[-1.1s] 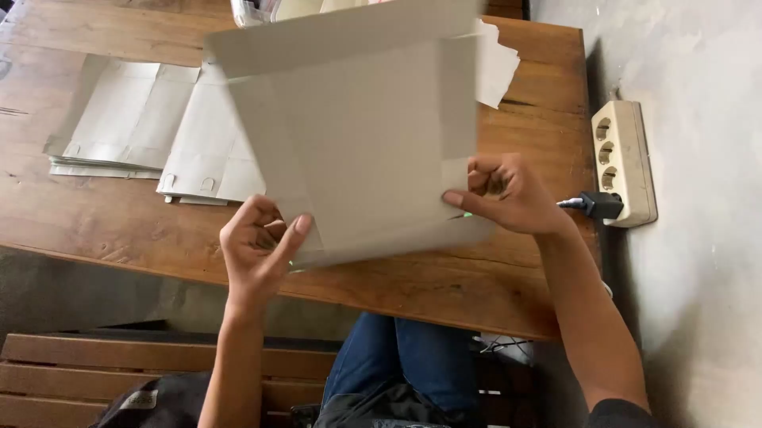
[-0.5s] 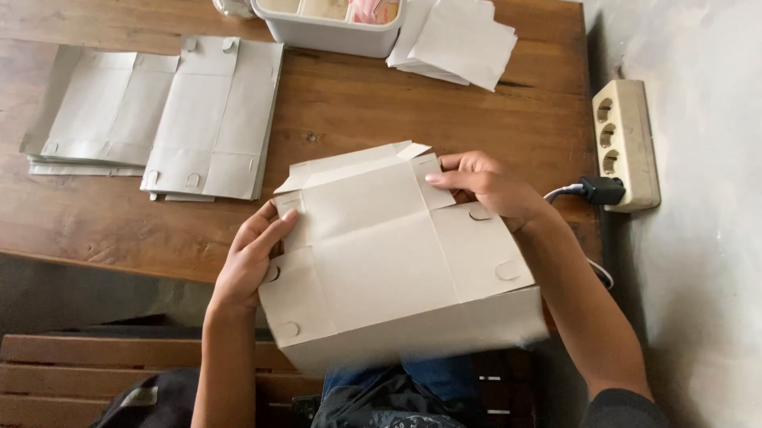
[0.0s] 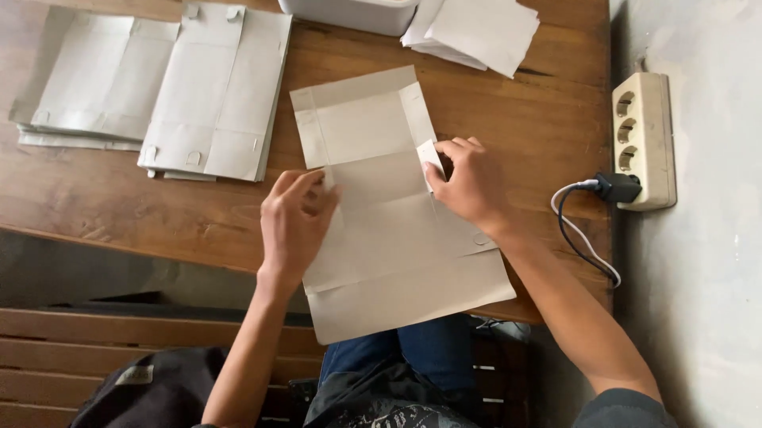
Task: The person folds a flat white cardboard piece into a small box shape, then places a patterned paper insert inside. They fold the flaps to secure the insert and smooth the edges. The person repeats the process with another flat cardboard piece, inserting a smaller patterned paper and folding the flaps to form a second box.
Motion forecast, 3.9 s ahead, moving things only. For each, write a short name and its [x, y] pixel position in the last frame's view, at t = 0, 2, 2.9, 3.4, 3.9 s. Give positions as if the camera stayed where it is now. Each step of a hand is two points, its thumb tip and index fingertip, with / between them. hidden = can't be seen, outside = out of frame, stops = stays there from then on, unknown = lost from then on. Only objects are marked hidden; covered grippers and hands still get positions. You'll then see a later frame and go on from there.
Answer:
cardboard box blank, white inside and green patterned outside: [387, 202] [365, 125] [365, 117] [374, 131] [377, 135]
right hand: [428, 168]/[434, 155] [461, 159]/[471, 140] [411, 172]/[409, 159] [428, 157]/[438, 151] [422, 195]/[439, 155]

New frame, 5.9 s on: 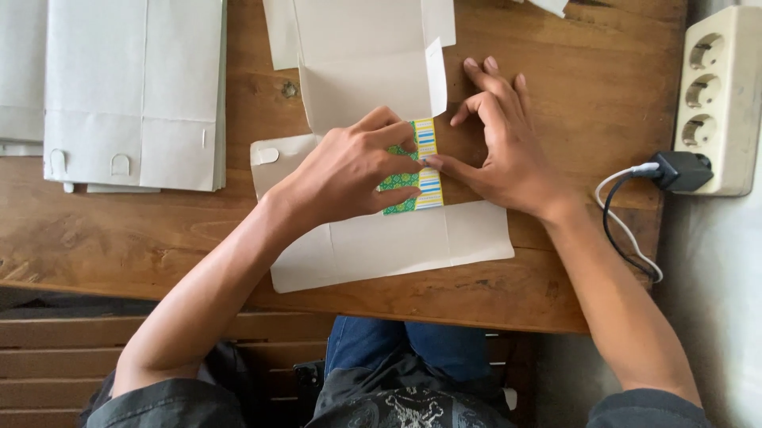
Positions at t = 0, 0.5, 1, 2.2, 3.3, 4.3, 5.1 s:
left hand: [420, 188]/[423, 169] [419, 191]/[415, 172] [420, 189]/[417, 174] [418, 188]/[408, 175] [418, 188]/[410, 177] [414, 194]/[414, 179] [407, 205]/[415, 178]
right hand: [430, 160]/[457, 126] [427, 132]/[462, 118] [429, 216]/[450, 74] [430, 144]/[450, 77] [427, 206]/[446, 80] [430, 136]/[456, 85] [428, 176]/[445, 91]

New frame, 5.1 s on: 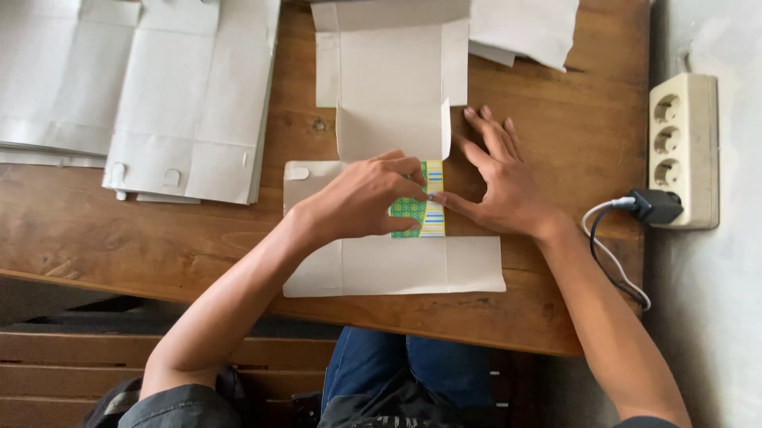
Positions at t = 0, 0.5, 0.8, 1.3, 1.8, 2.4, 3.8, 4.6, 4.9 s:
cardboard box blank, white inside and green patterned outside: [391, 149] [390, 150] [395, 161] [385, 161] [380, 166] [383, 162] stops
left hand: [416, 225]/[423, 202] [412, 224]/[423, 210] [406, 227]/[417, 204] [335, 253]/[274, 210] [351, 283]/[347, 233] [359, 230]/[361, 203] [345, 199]/[348, 117] [353, 231]/[360, 108] [356, 236]/[367, 114]
right hand: [435, 200]/[450, 132] [431, 183]/[452, 142] [438, 229]/[450, 136] [432, 224]/[402, 168] [417, 231]/[374, 216] [412, 231]/[371, 215] [410, 225]/[377, 210] stops

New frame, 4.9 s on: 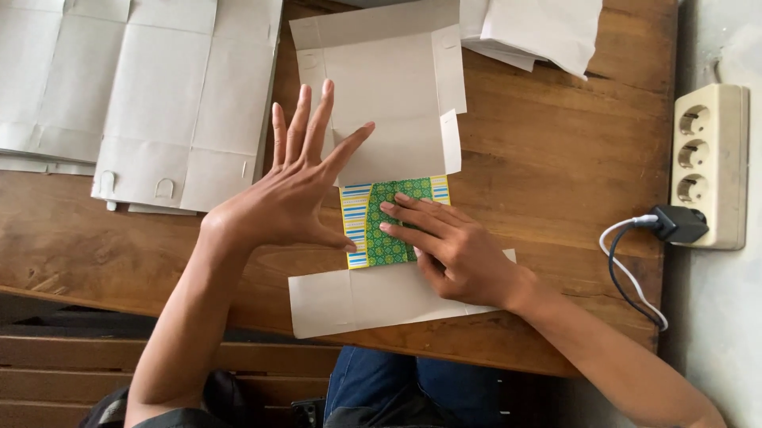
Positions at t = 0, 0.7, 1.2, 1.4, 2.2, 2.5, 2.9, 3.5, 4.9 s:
cardboard box blank, white inside and green patterned outside: [392, 171] [392, 169] [392, 171] [391, 170] [393, 168] [392, 171] [394, 174] [382, 177] [414, 211]
left hand: [361, 255]/[375, 127] [358, 276]/[388, 154] [354, 210]/[371, 152] [355, 222]/[373, 147] [356, 264]/[389, 147] [343, 217]/[355, 108] [345, 251]/[380, 186] [271, 198]/[355, 198] [320, 117]/[323, 107]
right hand: [416, 242]/[381, 224] [415, 244]/[383, 223] [416, 245]/[382, 224] [416, 245]/[382, 224] [417, 245]/[382, 224] [417, 245]/[381, 224] [444, 243]/[403, 231] [472, 225]/[437, 174] [515, 180]/[507, 161]

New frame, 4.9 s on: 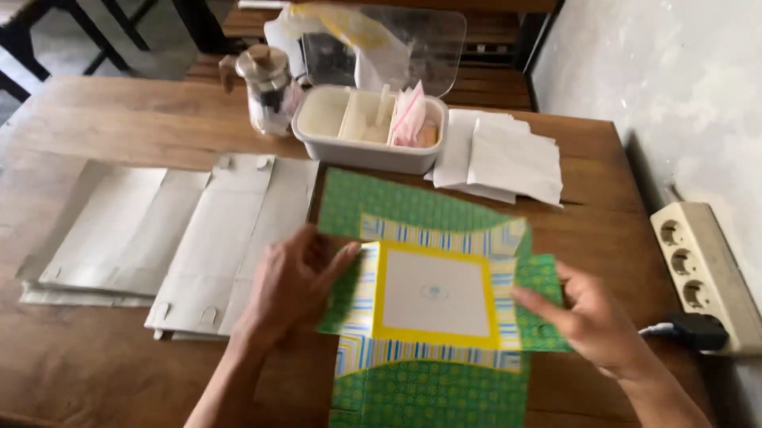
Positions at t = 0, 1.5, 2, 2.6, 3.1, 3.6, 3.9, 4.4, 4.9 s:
cardboard box blank, white inside and green patterned outside: [431, 333] [445, 391] [443, 385] [444, 388] stops
left hand: [347, 254]/[350, 246] [461, 322]/[466, 304] [460, 321]/[466, 304] [461, 372]/[462, 308] [462, 373]/[464, 309] [461, 372]/[464, 310] [465, 371]/[464, 310] [462, 366]/[462, 307] [371, 305]/[352, 249]
right hand: [521, 300]/[511, 283] [484, 306]/[496, 287] [485, 344]/[501, 293] [488, 387]/[500, 297] [484, 327]/[504, 289] [483, 330]/[501, 290] [492, 379]/[501, 295] [485, 335]/[502, 296] [483, 313]/[496, 291]

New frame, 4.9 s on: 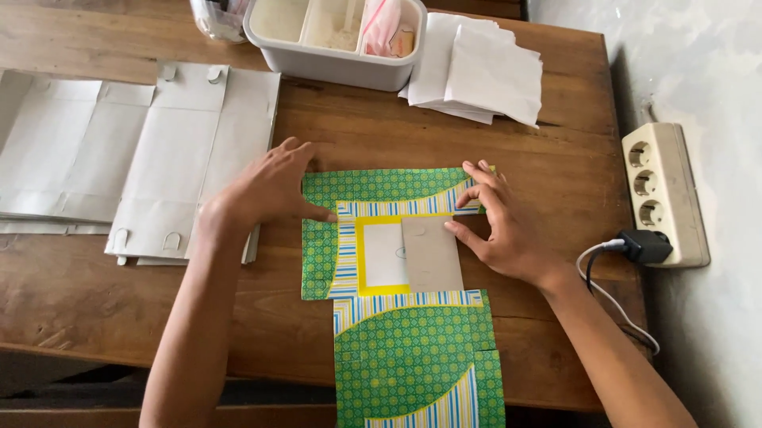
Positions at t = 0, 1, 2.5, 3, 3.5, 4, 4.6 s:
cardboard box blank, white inside and green patterned outside: [411, 297] [421, 290] [427, 295] stops
left hand: [338, 223]/[317, 168] [360, 206]/[355, 148] [394, 294]/[416, 169] [389, 243]/[394, 174] [385, 249]/[396, 170] [387, 281]/[405, 181] [389, 281]/[408, 182]
right hand: [447, 228]/[461, 207] [420, 259]/[418, 208] [417, 261]/[404, 214] stops

